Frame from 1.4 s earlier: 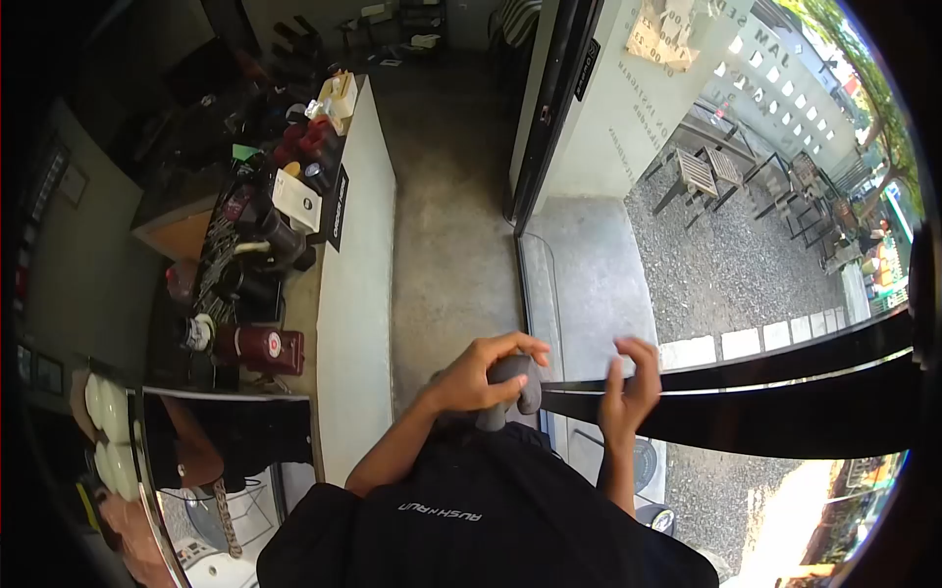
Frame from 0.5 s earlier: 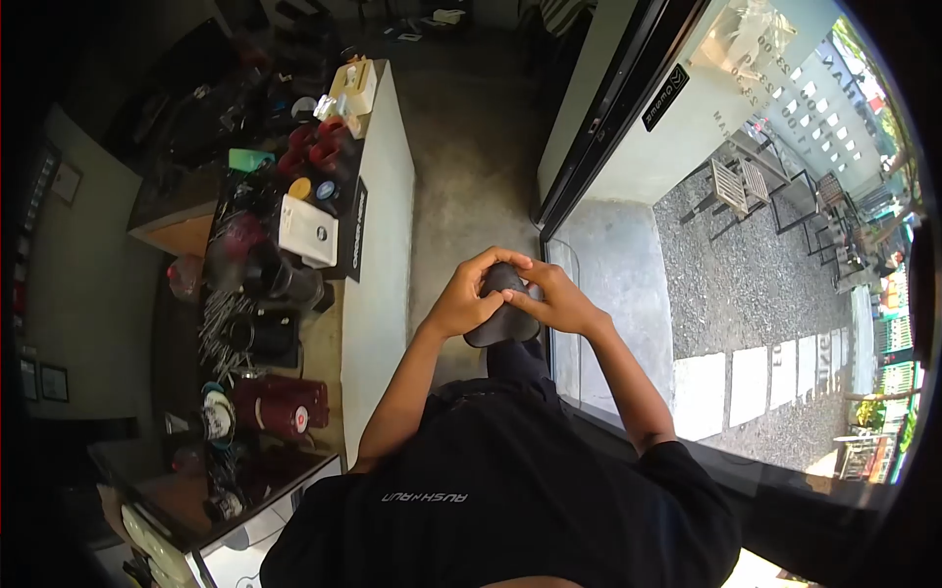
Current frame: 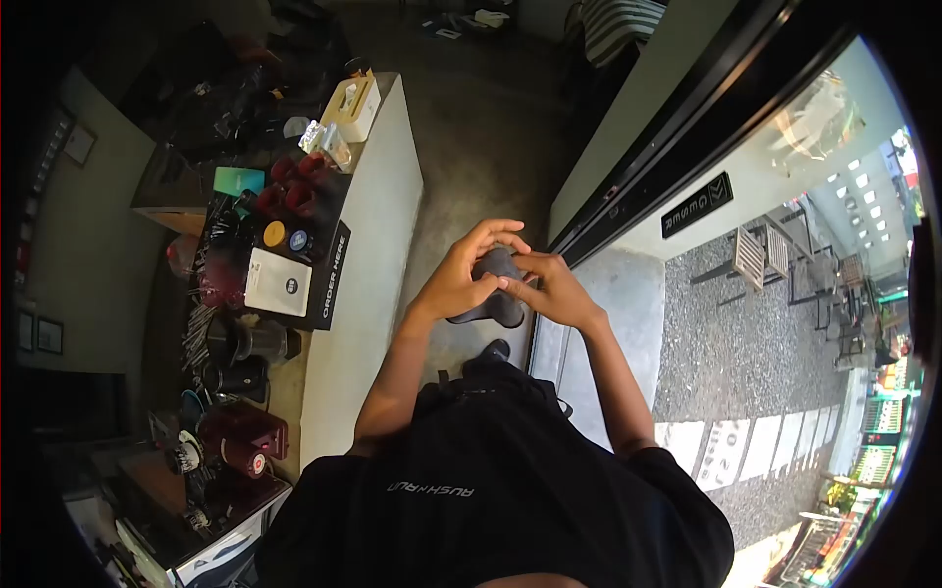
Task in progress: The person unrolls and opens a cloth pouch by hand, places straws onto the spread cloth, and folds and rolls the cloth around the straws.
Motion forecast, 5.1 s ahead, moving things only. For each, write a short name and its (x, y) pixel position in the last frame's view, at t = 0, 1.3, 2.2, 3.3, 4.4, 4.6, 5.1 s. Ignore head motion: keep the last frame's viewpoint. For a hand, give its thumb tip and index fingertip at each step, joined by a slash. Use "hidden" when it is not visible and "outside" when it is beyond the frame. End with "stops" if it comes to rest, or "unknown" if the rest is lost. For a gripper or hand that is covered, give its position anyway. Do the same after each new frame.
gray and yellow cloth: (496, 290) (459, 50) outside outside outside outside outside
left hand: (498, 279)/(521, 226) (451, 44)/(469, 26) outside outside outside outside outside
right hand: (499, 286)/(502, 277) (460, 66)/(463, 43) outside outside outside outside outside

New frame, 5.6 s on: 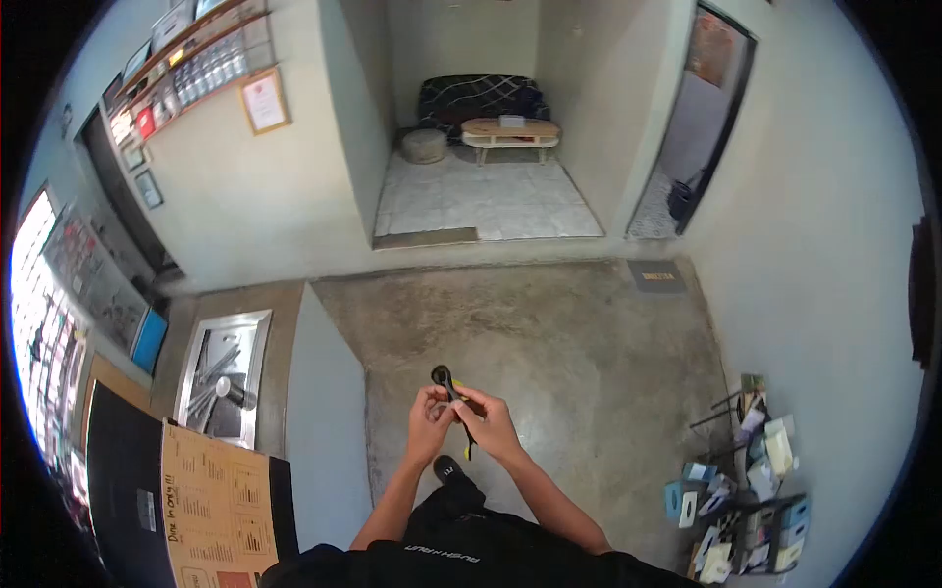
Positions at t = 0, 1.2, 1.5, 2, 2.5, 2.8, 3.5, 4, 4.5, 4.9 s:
gray and yellow cloth: (453, 404) (314, 270) (319, 234) (300, 220) (263, 210) (252, 205) (247, 200) (224, 226) (187, 242) (189, 259)
left hand: (451, 404)/(443, 391) (311, 268)/(309, 263) (321, 237)/(317, 234) (298, 221)/(294, 219) (259, 212)/(256, 212) (252, 209)/(247, 209) (247, 205)/(243, 205) (225, 229)/(223, 232) (191, 248)/(187, 248) (199, 269)/(196, 271)
right hand: (455, 404)/(452, 387) (315, 262)/(309, 258) (323, 230)/(316, 226) (299, 211)/(291, 210) (262, 202)/(256, 202) (251, 200)/(246, 201) (243, 195)/(237, 197) (222, 219)/(216, 224) (184, 237)/(179, 240) (178, 253)/(175, 256)

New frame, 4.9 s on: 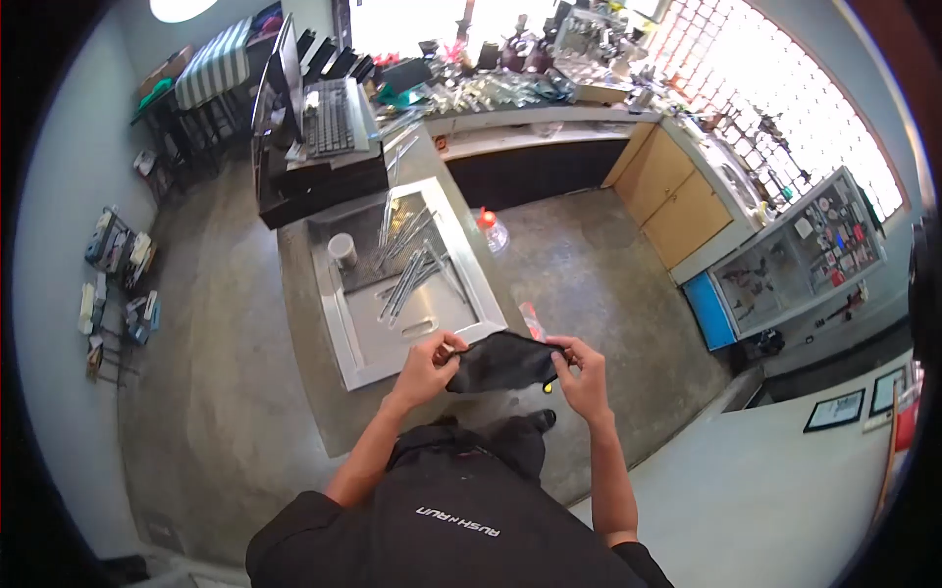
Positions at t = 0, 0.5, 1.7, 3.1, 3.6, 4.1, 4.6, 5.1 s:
gray and yellow cloth: (505, 363) (503, 377) (461, 351) (432, 309) (457, 312) (451, 309) (440, 356) (439, 357)
left hand: (455, 359)/(460, 349) (457, 387)/(457, 377) (422, 379)/(402, 373) (447, 302)/(435, 285) (425, 322)/(421, 316) (401, 336)/(403, 324) (426, 388)/(422, 377) (403, 293)/(396, 284)
right hand: (557, 354)/(551, 340) (565, 341)/(558, 336) (479, 369)/(481, 355) (493, 258)/(469, 246) (481, 291)/(454, 285) (498, 291)/(478, 276) (477, 356)/(475, 352) (447, 276)/(449, 269)

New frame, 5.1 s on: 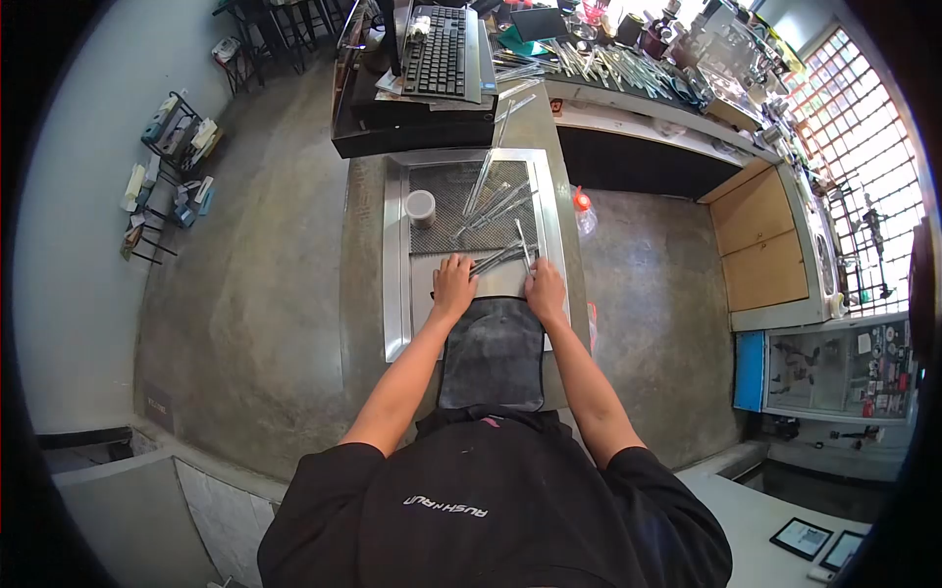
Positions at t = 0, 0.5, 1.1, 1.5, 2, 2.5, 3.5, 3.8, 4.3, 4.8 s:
metal straw: (523, 245) (539, 261) (541, 344) (492, 402) (479, 400) (490, 381) (489, 420) (494, 421) (494, 425) hidden
metal straw: (489, 260) (475, 252) (494, 299) (481, 386) (473, 398) (492, 394) (485, 417) (492, 416) (492, 418) hidden
left hand: (476, 279)/(471, 266) (466, 271)/(458, 265) (475, 307)/(476, 297) (478, 392)/(479, 384) (452, 400)/(450, 388) (477, 407)/(481, 393) (475, 421)/(480, 405) (471, 417)/(478, 408) (468, 435)/(477, 416) (467, 422)/(474, 415)
right hand: (529, 275)/(535, 267) (548, 293)/(551, 289) (556, 363)/(560, 357) (514, 400)/(513, 395) (509, 389)/(504, 385) (517, 382)/(514, 379) (513, 412)/(509, 412) (517, 419)/(513, 417) (516, 427)/(513, 417) (524, 424)/(517, 415)

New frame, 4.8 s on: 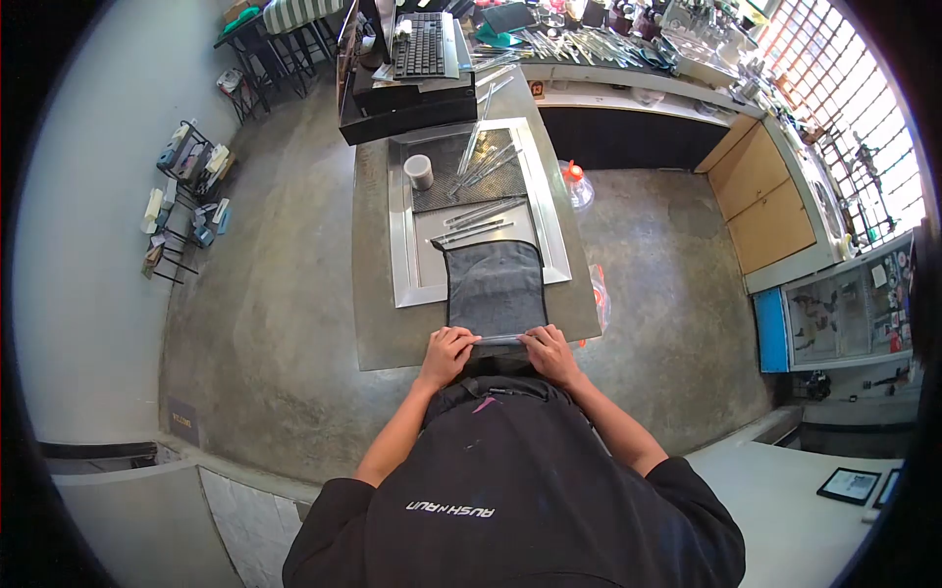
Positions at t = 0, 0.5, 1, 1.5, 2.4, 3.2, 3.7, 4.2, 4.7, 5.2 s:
left hand: (473, 347)/(479, 339) (468, 327)/(472, 326) (479, 338)/(479, 334) (487, 348)/(490, 336) (486, 340)/(484, 337) (487, 342)/(483, 333) (472, 342)/(475, 331) (469, 339)/(474, 332) (471, 336)/(476, 335) (478, 349)/(485, 339)
right hand: (530, 348)/(521, 337) (538, 330)/(533, 319) (525, 334)/(521, 325) (515, 344)/(510, 333) (508, 344)/(512, 337) (507, 341)/(513, 331) (515, 339)/(517, 328) (525, 338)/(523, 332) (521, 350)/(516, 340) (520, 357)/(509, 337)

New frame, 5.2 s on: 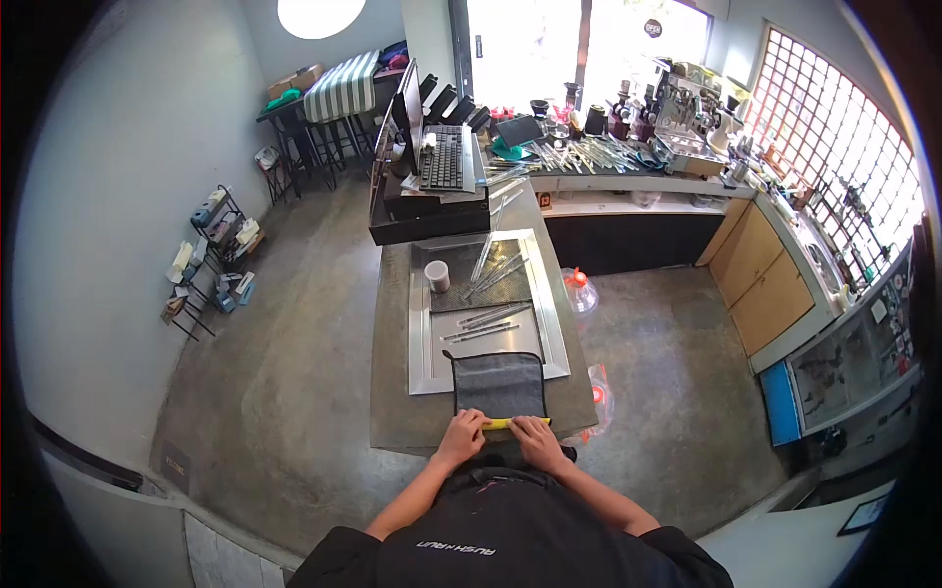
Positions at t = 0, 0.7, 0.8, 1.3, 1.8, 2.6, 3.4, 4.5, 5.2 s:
gray and yellow cloth: (499, 391) (499, 393) (499, 392) (501, 392) (501, 392) (507, 394) (505, 395) (510, 410) (510, 416)
left hand: (483, 432)/(489, 423) (475, 421)/(476, 415) (475, 419)/(476, 414) (470, 428)/(472, 416) (467, 412)/(467, 409) (474, 420)/(472, 411) (476, 418)/(484, 410) (485, 429)/(485, 422) (478, 436)/(485, 425)
right hand: (520, 440)/(511, 422) (543, 417)/(541, 411) (541, 417)/(540, 413) (541, 426)/(540, 412) (543, 408)/(547, 404) (543, 414)/(551, 413) (545, 417)/(545, 402) (536, 430)/(548, 414) (540, 440)/(545, 429)

